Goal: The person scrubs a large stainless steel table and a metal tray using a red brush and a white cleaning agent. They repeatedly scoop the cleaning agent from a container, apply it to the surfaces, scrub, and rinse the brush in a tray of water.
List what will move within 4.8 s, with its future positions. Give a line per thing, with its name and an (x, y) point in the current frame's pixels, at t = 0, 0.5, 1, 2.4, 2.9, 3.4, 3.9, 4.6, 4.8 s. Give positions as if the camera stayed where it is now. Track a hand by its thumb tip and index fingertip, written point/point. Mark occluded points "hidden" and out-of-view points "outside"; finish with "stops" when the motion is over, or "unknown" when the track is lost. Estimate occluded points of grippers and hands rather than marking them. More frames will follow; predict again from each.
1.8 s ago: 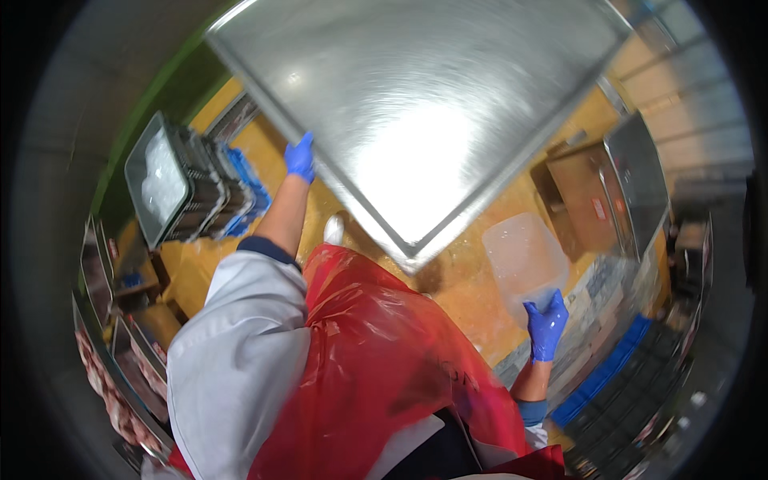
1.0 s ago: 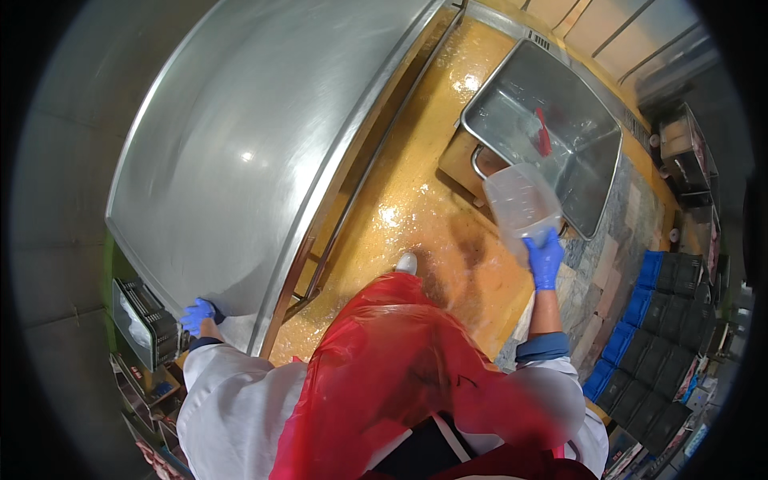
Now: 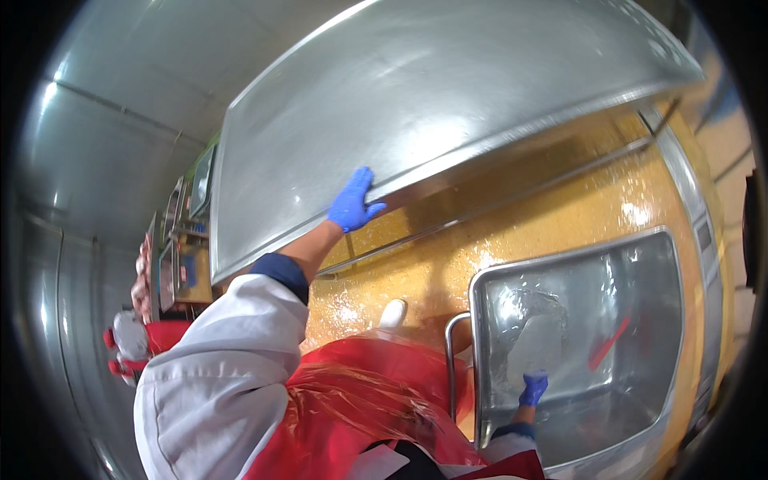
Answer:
translucent plastic scoop container: (536, 348) (349, 243) (295, 66) (524, 269) outside (545, 360) (533, 323) (656, 120) (723, 168)
left hand: (382, 204)/(369, 174) (359, 159)/(373, 158) (270, 193)/(270, 190) (380, 204)/(366, 173) (385, 206)/(370, 174) (375, 201)/(363, 174) (454, 160)/(456, 131) (462, 168)/(467, 137) (465, 167)/(470, 136)
right hand: (527, 373)/(535, 371) (391, 285)/(410, 268) (288, 59)/(299, 50) (524, 313)/(541, 301) outside (552, 366)/(560, 363) (518, 343)/(524, 345) (643, 59)/(653, 66) (734, 150)/(738, 149)

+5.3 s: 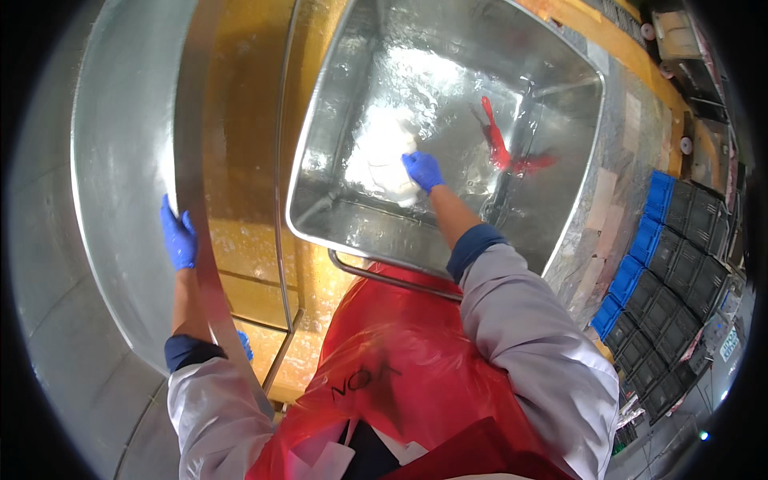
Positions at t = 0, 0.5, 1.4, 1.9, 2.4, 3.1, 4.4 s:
red scrub brush: (496, 142) (514, 124) (224, 200) (151, 252) (160, 127) (182, 92) (171, 135)
left hand: (184, 212)/(166, 197) (178, 222)/(160, 208) (242, 191)/(242, 178) (215, 200)/(226, 191) (195, 203)/(173, 186) stops
right hand: (403, 163)/(411, 160) (491, 117)/(487, 120) (310, 202)/(307, 177) (204, 196)/(196, 181) (174, 85)/(182, 77) (192, 72)/(198, 67) (194, 111)/(196, 111)

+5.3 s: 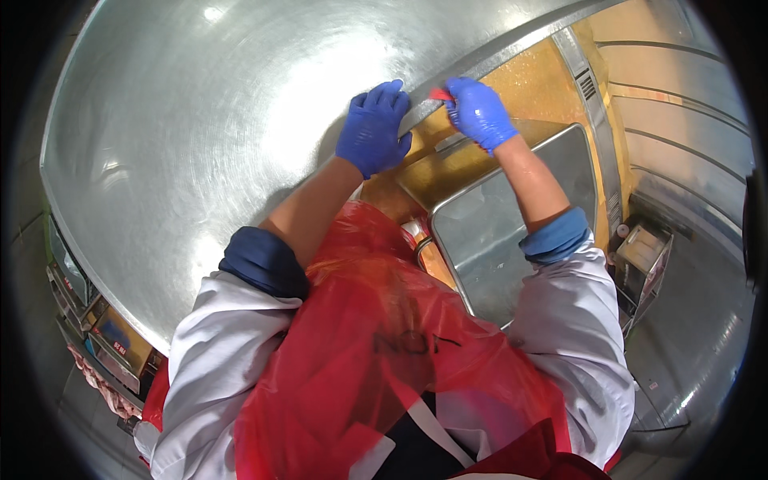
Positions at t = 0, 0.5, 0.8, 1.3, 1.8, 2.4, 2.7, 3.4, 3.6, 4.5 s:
red scrub brush: (462, 113) (464, 92) (486, 78) (441, 181) (463, 201) (487, 154) (485, 116) (484, 121) (483, 123) (483, 77)
left hand: (410, 131)/(406, 99) (409, 132)/(406, 100) (408, 128)/(406, 96) (435, 165)/(435, 130) (449, 164)/(451, 162) (401, 134)/(397, 117) stops
right hand: (452, 96)/(452, 91) (466, 79)/(460, 70) (481, 63)/(475, 64) (429, 138)/(441, 121) (452, 172)/(455, 148) (480, 114)/(482, 109) (473, 81)/(476, 77) (469, 84)/(470, 82) (470, 79)/(470, 80) (449, 61)/(443, 65)

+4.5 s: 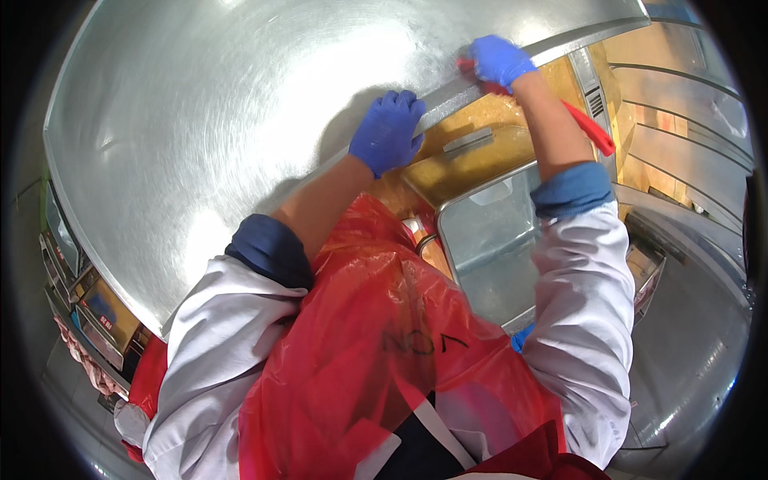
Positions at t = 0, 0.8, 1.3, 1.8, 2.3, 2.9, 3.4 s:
translucent plastic scoop container: hidden (501, 191) (501, 191) (501, 191) (501, 191) (501, 191) (487, 212)
red scrub brush: (504, 86) (516, 75) (435, 133) (417, 109) (246, 205) (260, 180) (485, 18)
left hand: (420, 133)/(420, 108) (419, 138)/(419, 112) (421, 137)/(418, 109) (410, 166)/(398, 126) (227, 239)/(231, 216) (258, 201)/(243, 194) (497, 28)/(459, 15)
right hand: (473, 67)/(466, 70) (491, 58)/(496, 71) (425, 86)/(431, 92) (436, 72)/(446, 76) (497, 230)/(501, 216) (506, 190)/(513, 176) (502, 217)/(503, 205)

